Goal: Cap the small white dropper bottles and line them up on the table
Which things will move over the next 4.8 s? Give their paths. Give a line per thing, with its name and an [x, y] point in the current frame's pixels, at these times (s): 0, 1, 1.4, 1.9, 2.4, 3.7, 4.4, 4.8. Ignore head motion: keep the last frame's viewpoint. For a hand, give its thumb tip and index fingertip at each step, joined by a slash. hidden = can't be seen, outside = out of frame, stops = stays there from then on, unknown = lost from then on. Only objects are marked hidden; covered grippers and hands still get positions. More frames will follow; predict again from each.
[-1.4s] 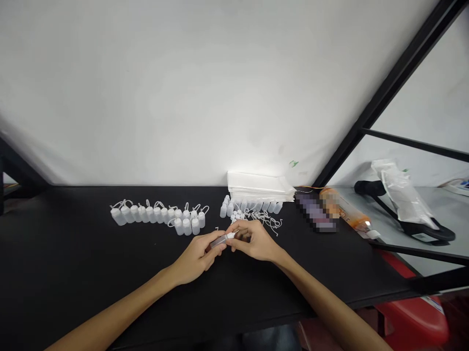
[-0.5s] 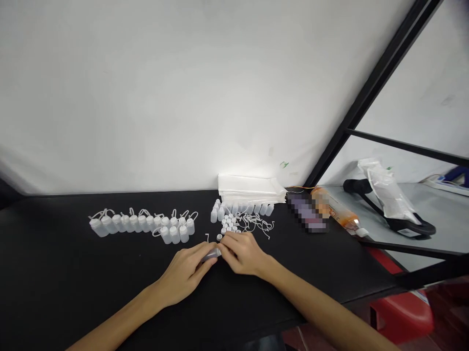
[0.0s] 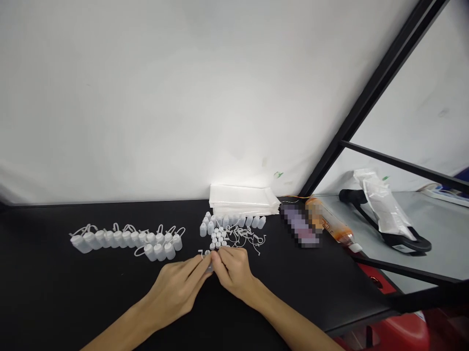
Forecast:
small white dropper bottle: [208, 263] [207, 257] [207, 253] [207, 258] [206, 263] [202, 254] [201, 257] [197, 261]
left hand: [205, 270]/[213, 262] [205, 262]/[212, 253] [207, 259]/[213, 248] [209, 264]/[215, 252] [210, 265]/[218, 255] [202, 253]/[215, 247] [205, 253]/[204, 262] [205, 256]/[203, 266]
right hand: [215, 252]/[221, 272] [214, 250]/[225, 266] [215, 251]/[217, 260] [218, 249]/[222, 261] [217, 255]/[222, 269] [213, 249]/[209, 246] [219, 245]/[217, 244] [212, 256]/[210, 252]

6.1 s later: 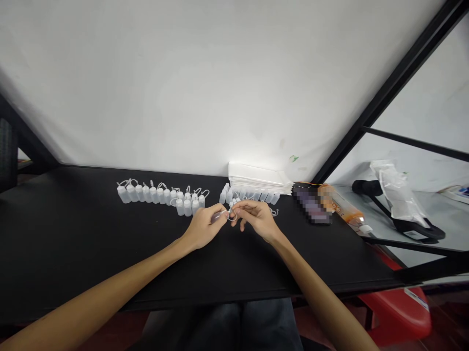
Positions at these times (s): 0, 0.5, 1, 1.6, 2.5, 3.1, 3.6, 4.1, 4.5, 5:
small white dropper bottle: [220, 215] [220, 216] [220, 219] [222, 213] [148, 211] [163, 209] [169, 207] stops
left hand: [228, 212]/[226, 222] [229, 213]/[226, 222] [227, 217]/[224, 225] [228, 212]/[232, 216] [155, 209]/[153, 204] [171, 210]/[167, 204] [169, 216]/[166, 207] [225, 229]/[205, 240] [229, 236]/[216, 244] [229, 229]/[218, 238]
right hand: [236, 210]/[231, 212] [235, 211]/[232, 211] [231, 216]/[228, 218] [238, 206]/[231, 210] [262, 189]/[256, 199] [258, 192]/[254, 201] [252, 197]/[253, 202] [230, 191]/[227, 188] [232, 196]/[227, 192] [233, 194]/[229, 194]

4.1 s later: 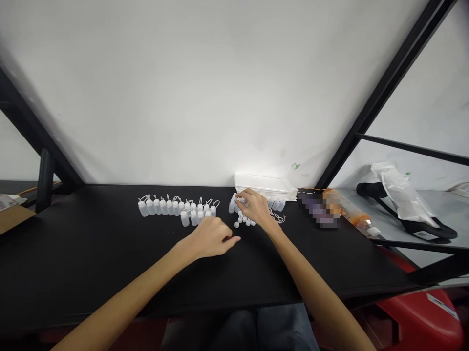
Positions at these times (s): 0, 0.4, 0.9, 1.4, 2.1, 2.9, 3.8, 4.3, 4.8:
small white dropper bottle: [239, 203] [239, 206] [242, 205] [234, 209] [228, 225] stops
thin white cap tether: hidden hidden hidden hidden hidden hidden [271, 204] [265, 207] [240, 221]
left hand: [237, 236]/[218, 247] [240, 243]/[228, 251] [239, 236]/[229, 246] [234, 225]/[229, 214] [233, 224]/[232, 227] [235, 228]/[235, 228] [236, 228]/[236, 228] [236, 228]/[237, 228] [233, 224]/[238, 227]
right hand: [238, 200]/[235, 198] [240, 205]/[235, 201] [241, 203]/[238, 203] [241, 207]/[241, 206] [255, 202]/[255, 201] [266, 213]/[261, 209] [268, 202]/[267, 203] [263, 202]/[265, 204] [238, 224]/[240, 223]

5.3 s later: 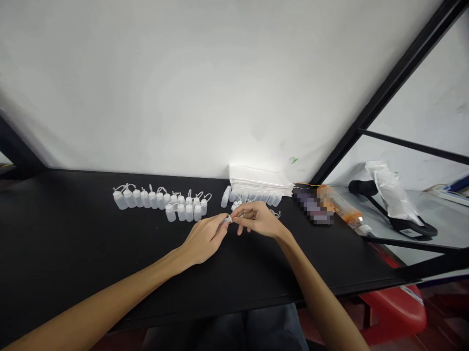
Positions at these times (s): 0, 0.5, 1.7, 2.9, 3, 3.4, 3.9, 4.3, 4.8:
small white dropper bottle: [224, 222] [224, 222] [227, 214] [225, 217] [226, 217] [226, 216] [224, 216] [224, 216] [224, 211]
thin white cap tether: [234, 218] [233, 220] [239, 213] [242, 226] [241, 222] [236, 217] [240, 221] [238, 216] [241, 209]
left hand: [227, 221]/[232, 223] [228, 222]/[229, 217] [230, 218]/[228, 210] [226, 208]/[217, 226] [226, 208]/[218, 226] [227, 211]/[228, 220] [230, 217]/[230, 218] [230, 219]/[230, 218] [229, 214]/[232, 209]
right hand: [231, 221]/[232, 220] [231, 223]/[227, 219] [235, 214]/[229, 211] [233, 219]/[229, 215] [232, 220]/[230, 215] [232, 217]/[227, 215] [232, 218]/[230, 214] [232, 216]/[233, 214] [234, 214]/[228, 211]

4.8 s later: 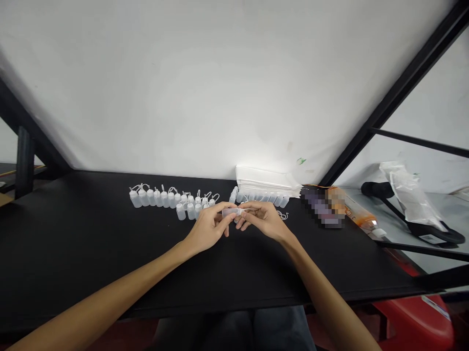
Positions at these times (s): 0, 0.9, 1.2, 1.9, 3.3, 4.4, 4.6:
thin white cap tether: [248, 210] [248, 214] [247, 213] [248, 214] [250, 231] stops

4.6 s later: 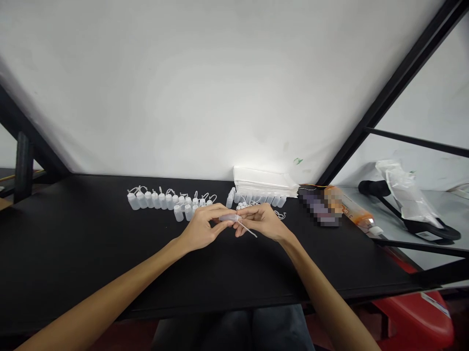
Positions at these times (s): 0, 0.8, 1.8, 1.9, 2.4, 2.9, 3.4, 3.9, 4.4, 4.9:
thin white cap tether: [247, 228] [245, 227] [241, 216] [242, 217] [241, 217] [242, 211] [236, 215] [233, 216] stops
left hand: [234, 222]/[240, 215] [231, 221]/[242, 215] [230, 217]/[239, 209] [229, 217]/[240, 210] [228, 219]/[240, 212] [232, 222]/[239, 208] [235, 217]/[232, 208] [231, 212]/[233, 205] [229, 210]/[233, 211] [229, 217]/[231, 219]
right hand: [239, 223]/[230, 219] [238, 219]/[229, 217] [236, 215]/[233, 212] [237, 216]/[235, 212] [237, 216]/[237, 214] [243, 208]/[238, 209] [239, 215]/[236, 219] [231, 218]/[233, 225] [229, 227]/[238, 232] [235, 219]/[233, 218]

